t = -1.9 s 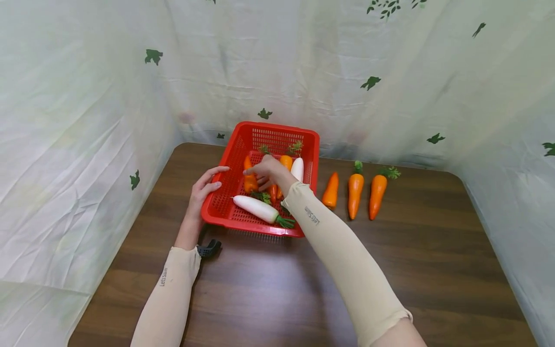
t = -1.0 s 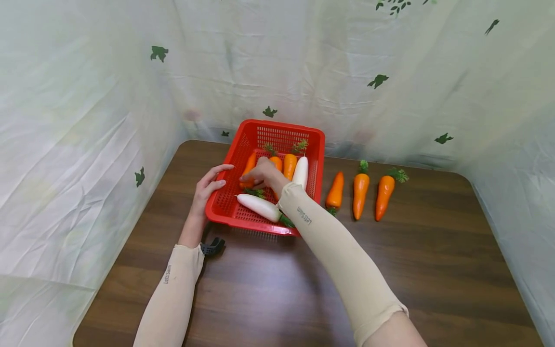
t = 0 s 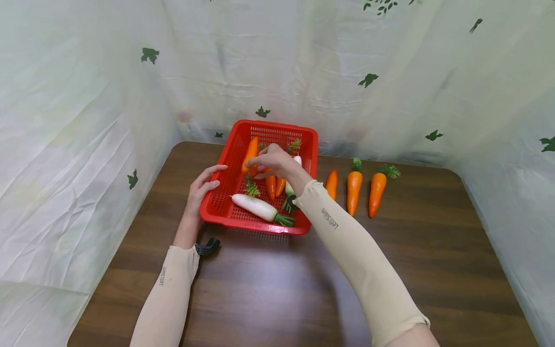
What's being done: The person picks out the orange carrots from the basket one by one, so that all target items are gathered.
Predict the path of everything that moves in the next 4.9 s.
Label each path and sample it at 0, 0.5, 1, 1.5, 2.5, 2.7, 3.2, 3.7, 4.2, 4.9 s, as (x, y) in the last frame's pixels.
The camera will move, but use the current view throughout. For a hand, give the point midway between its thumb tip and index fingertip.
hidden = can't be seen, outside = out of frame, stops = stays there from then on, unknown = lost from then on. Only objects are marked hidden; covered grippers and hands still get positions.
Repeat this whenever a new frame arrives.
orange carrot: (251, 157) (257, 151) (274, 150) (296, 151) (360, 166) (371, 169) (392, 183) (401, 191) (401, 196) (394, 195)
right hand: (244, 164) (249, 158) (267, 154) (289, 156) (351, 169) (361, 173) (380, 186) (391, 195) (389, 198) (393, 190)

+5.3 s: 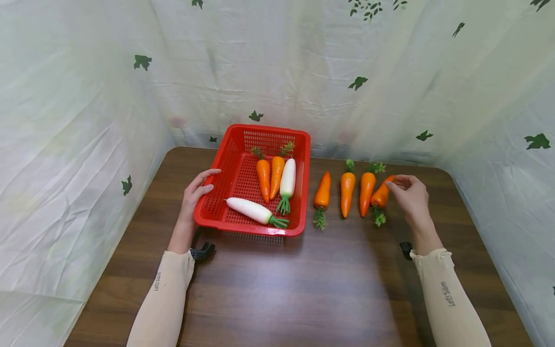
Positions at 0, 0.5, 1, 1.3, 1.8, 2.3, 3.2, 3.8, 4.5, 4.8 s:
right hand: (382, 180) (355, 172) (326, 168) (312, 164) (291, 160) (272, 161) (257, 161) (249, 164) (245, 173) (245, 174)

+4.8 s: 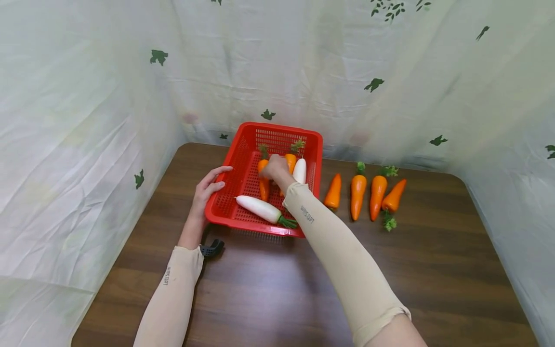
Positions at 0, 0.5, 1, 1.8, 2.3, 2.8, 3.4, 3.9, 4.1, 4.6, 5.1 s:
orange carrot: (264, 178) (266, 173) (272, 168) (293, 162) (323, 164) (357, 169) (389, 179) (412, 187) (416, 189) (419, 198) (419, 200)
right hand: (256, 172) (258, 166) (263, 160) (285, 153) (315, 153) (349, 159) (380, 169) (406, 178) (409, 180) (413, 191) (411, 194)

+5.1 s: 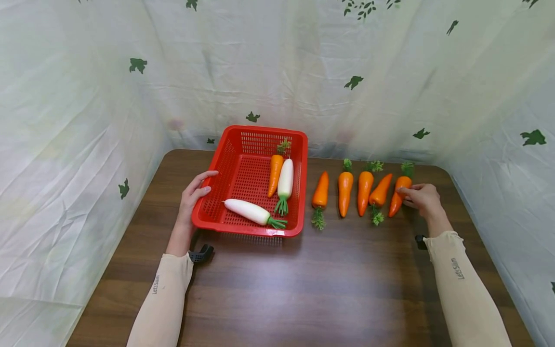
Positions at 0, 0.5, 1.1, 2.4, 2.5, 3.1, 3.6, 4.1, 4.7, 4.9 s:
orange carrot: (276, 173) (276, 173) (276, 173) (276, 173) (276, 173) (276, 173) (276, 173) (276, 173) (259, 175) (258, 175)
right hand: (396, 188) (407, 176) (379, 165) (300, 155) (295, 155) (274, 155) (266, 151) (263, 153) (257, 156) (256, 157)

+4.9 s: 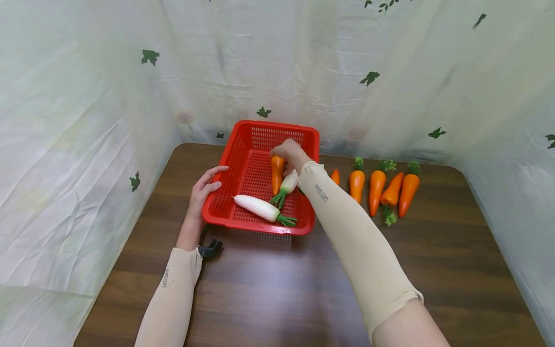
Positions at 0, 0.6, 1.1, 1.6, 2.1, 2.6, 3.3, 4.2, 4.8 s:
orange carrot: (277, 173) (274, 175) (275, 173) (274, 169) (274, 171) (283, 170) (302, 170) (346, 174) (372, 179)
right hand: (267, 153) (268, 163) (267, 160) (267, 158) (266, 164) (275, 159) (296, 157) (341, 160) (367, 168)

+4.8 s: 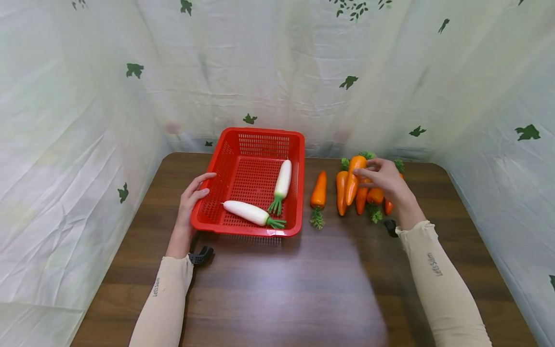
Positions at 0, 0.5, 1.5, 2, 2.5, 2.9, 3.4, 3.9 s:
orange carrot: (354, 178) (378, 187) (406, 194) (408, 199) stops
right hand: (350, 168) (374, 175) (404, 183) (405, 191) (403, 193) (410, 194) (407, 191) (398, 190)

